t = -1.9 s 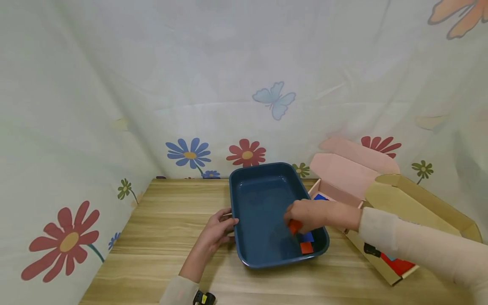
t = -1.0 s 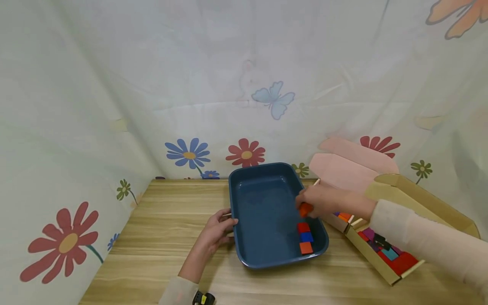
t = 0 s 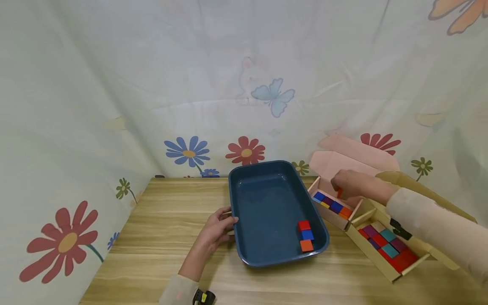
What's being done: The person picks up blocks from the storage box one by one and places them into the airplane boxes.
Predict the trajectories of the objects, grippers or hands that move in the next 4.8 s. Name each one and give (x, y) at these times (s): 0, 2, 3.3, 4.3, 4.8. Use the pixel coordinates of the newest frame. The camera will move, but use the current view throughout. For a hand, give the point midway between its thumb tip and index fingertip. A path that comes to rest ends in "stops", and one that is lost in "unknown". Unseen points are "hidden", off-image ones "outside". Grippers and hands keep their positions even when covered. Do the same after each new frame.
orange block: (340, 193) (350, 205) stops
red block: (304, 225) (304, 225) (301, 226) (318, 189) (332, 192)
right hand: (332, 193) (318, 194) (297, 228) (313, 190) (325, 193)

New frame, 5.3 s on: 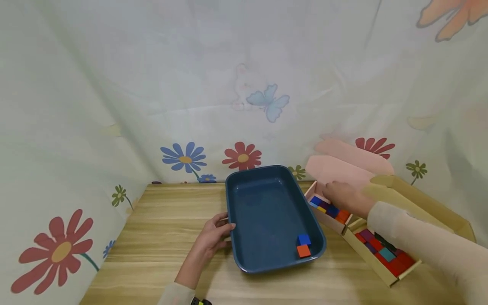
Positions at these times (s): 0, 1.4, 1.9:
right hand: (323, 198) (298, 206) (290, 251)

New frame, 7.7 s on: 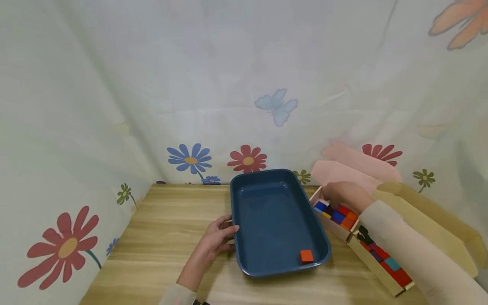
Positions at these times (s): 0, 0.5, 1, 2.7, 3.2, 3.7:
orange block: (307, 256) (307, 256) hidden (315, 201) hidden hidden
right hand: (325, 204) (287, 247) (296, 255) (307, 205) unknown

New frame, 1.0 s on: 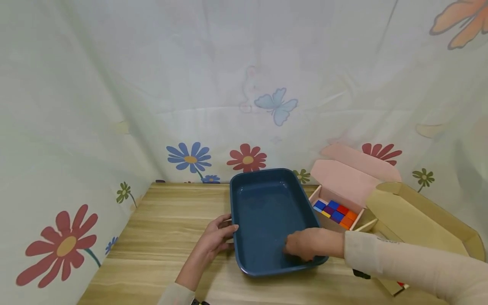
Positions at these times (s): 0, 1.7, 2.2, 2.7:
right hand: (296, 254) (306, 204) unknown

